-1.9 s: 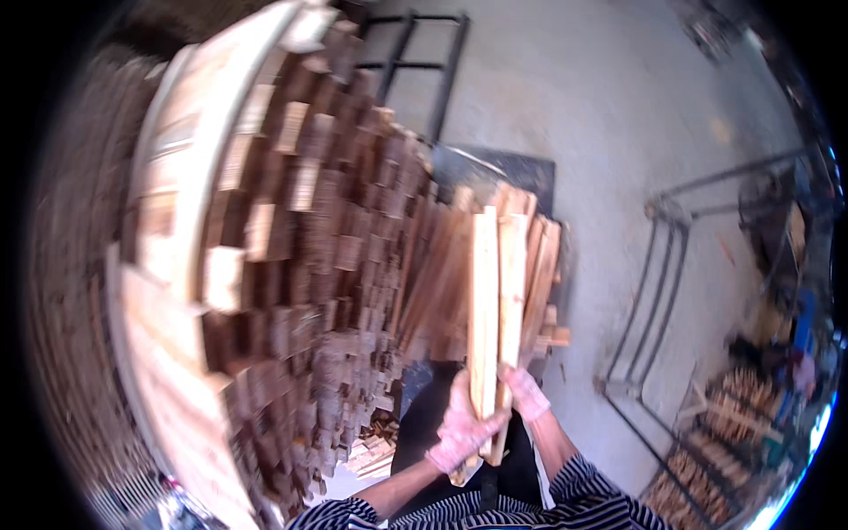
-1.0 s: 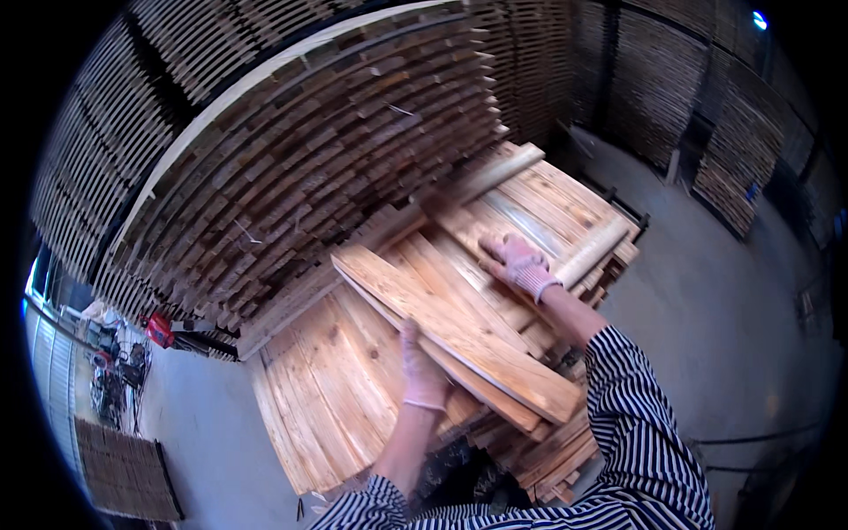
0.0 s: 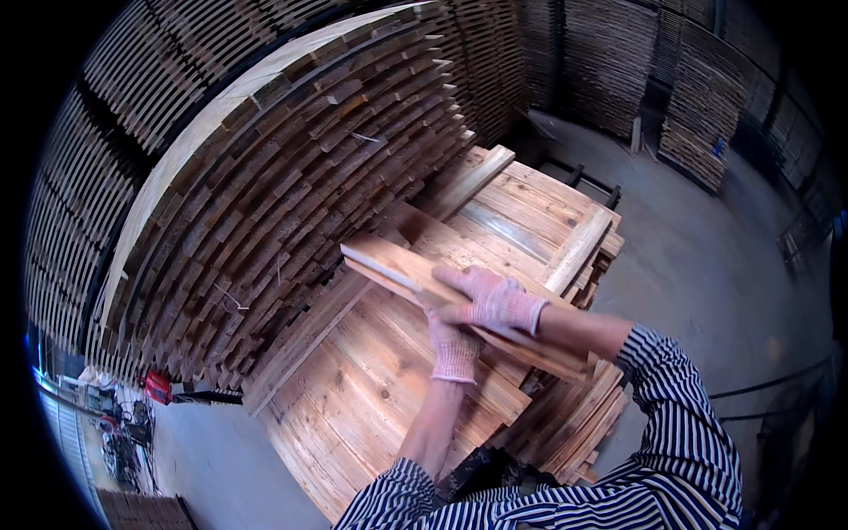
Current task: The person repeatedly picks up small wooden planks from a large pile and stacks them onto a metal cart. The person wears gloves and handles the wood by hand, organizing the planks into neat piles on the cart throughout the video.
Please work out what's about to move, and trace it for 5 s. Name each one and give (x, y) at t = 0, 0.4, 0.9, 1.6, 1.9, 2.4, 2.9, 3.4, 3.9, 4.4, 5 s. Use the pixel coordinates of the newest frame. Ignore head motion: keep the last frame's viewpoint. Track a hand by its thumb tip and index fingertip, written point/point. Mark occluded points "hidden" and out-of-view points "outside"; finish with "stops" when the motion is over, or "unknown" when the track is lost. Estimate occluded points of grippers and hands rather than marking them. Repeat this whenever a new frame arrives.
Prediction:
bundle of wooden planks: (444, 302) (469, 304) (527, 216) hidden hidden hidden hidden hidden hidden hidden hidden
pale wooden plank: (470, 294) (485, 246) (505, 244) hidden hidden hidden hidden hidden hidden hidden hidden
bundle of wooden planks: hidden hidden hidden (576, 412) (576, 412) (577, 394) (576, 420) (633, 447) (686, 439) (665, 402) (486, 392)
left hand: (417, 292)/(452, 277) (432, 278)/(460, 269) (517, 269)/(488, 236) (556, 334)/(559, 296) (554, 441)/(548, 428) (550, 406)/(542, 403) (544, 428)/(539, 433) (608, 451)/(598, 448) (661, 528)/(663, 504) (670, 432)/(669, 418) (422, 385)/(463, 337)
right hand: (437, 314)/(445, 271) (471, 245)/(470, 232) (509, 213)/(508, 196) (637, 368)/(643, 362) (582, 434)/(590, 436) (562, 405)/(578, 415) (565, 433)/(555, 431) (620, 455)/(605, 442) (651, 444)/(647, 424) (649, 436)/(695, 389) (542, 405)/(544, 328)

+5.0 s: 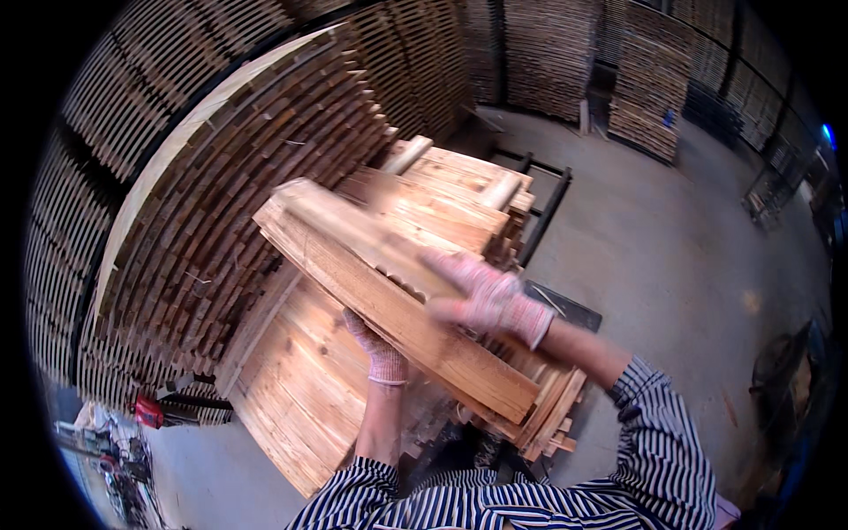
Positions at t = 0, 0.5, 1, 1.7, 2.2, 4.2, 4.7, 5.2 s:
bundle of wooden planks: (391, 311) (406, 262) (409, 225) (407, 227) (411, 215) hidden hidden hidden
pale wooden plank: (404, 265) (459, 181) (431, 161) (431, 161) (431, 161) hidden hidden hidden
pale wooden plank: hidden hidden (410, 189) (442, 159) (442, 159) hidden hidden hidden
pale wooden plank: hidden hidden hidden (418, 216) (466, 150) (472, 156) stops
brown wooden plank: hidden hidden hidden hidden hidden (295, 264) (283, 267) (278, 293)
narrow wooden plank: hidden hidden hidden hidden hidden (381, 218) (370, 194) (368, 188)
left hand: (342, 312)/(376, 275) (364, 253)/(389, 243) (378, 216)/(406, 206) (379, 212)/(413, 203) (387, 206)/(420, 197) (277, 320)/(255, 306) (273, 324)/(253, 307) (340, 394)/(316, 357)
right hand: (433, 312)/(431, 252) (443, 182)/(440, 173) (403, 207)/(414, 176) (386, 227)/(393, 203) (450, 148)/(447, 143) (393, 206)/(374, 200) (378, 171)/(370, 168) (423, 220)/(410, 183)

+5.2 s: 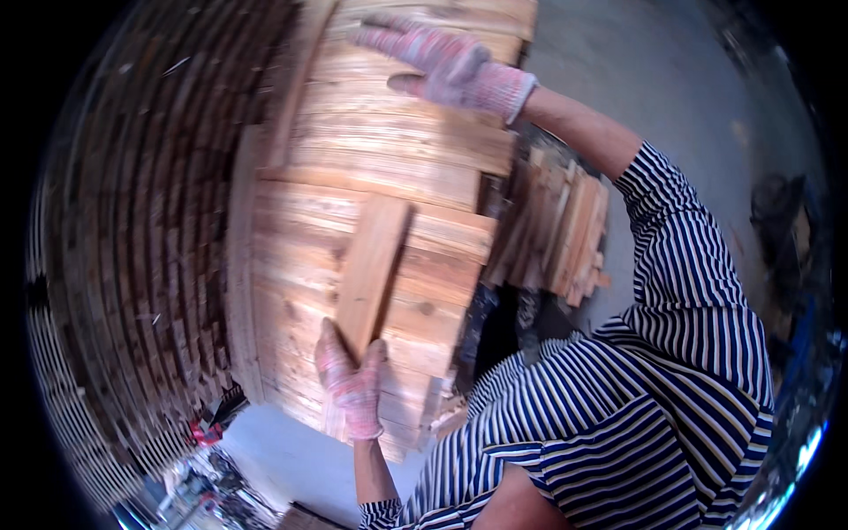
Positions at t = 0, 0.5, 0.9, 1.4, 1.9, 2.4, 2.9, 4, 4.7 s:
flat wooden plank: (362, 305) (329, 354) (336, 352) (344, 349) (352, 346) (381, 324) (377, 324) hidden hidden
knotted wooden plank: hidden hidden (504, 230) (536, 235) (649, 155) (433, 85) (426, 71) hidden hidden
left hand: (377, 353)/(327, 325) (362, 376)/(321, 366) (361, 353)/(324, 341) (362, 383)/(326, 374) (375, 369)/(328, 364) (400, 362)/(349, 354) (405, 352)/(351, 339) (518, 281)/(496, 279) (511, 286)/(501, 282)
right hand: (396, 80)/(360, 35) (553, 260)/(557, 256) (481, 279)/(493, 294) (537, 252)/(513, 268) (663, 176)/(610, 154) (461, 74)/(417, 64) (439, 54)/(405, 67) (537, 243)/(551, 239) (559, 258)/(569, 242)

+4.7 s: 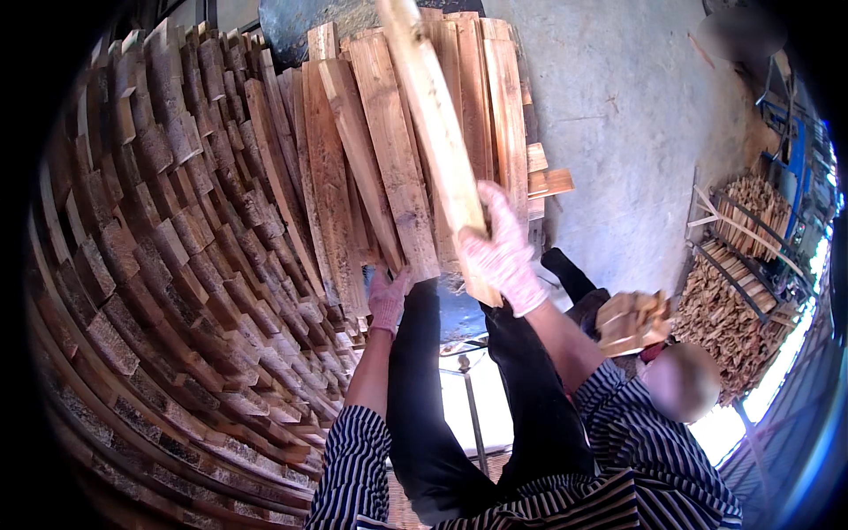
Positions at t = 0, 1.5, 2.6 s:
bunch of brown planks: (364, 172) (312, 205) (318, 182)
bunch of pale planks: (441, 146) (343, 235) (445, 212)
left hand: (410, 268)/(395, 260) (322, 242)/(336, 227) (355, 233)/(318, 220)
right hand: (461, 227)/(476, 179) (377, 338)/(390, 260) (462, 332)/(486, 262)

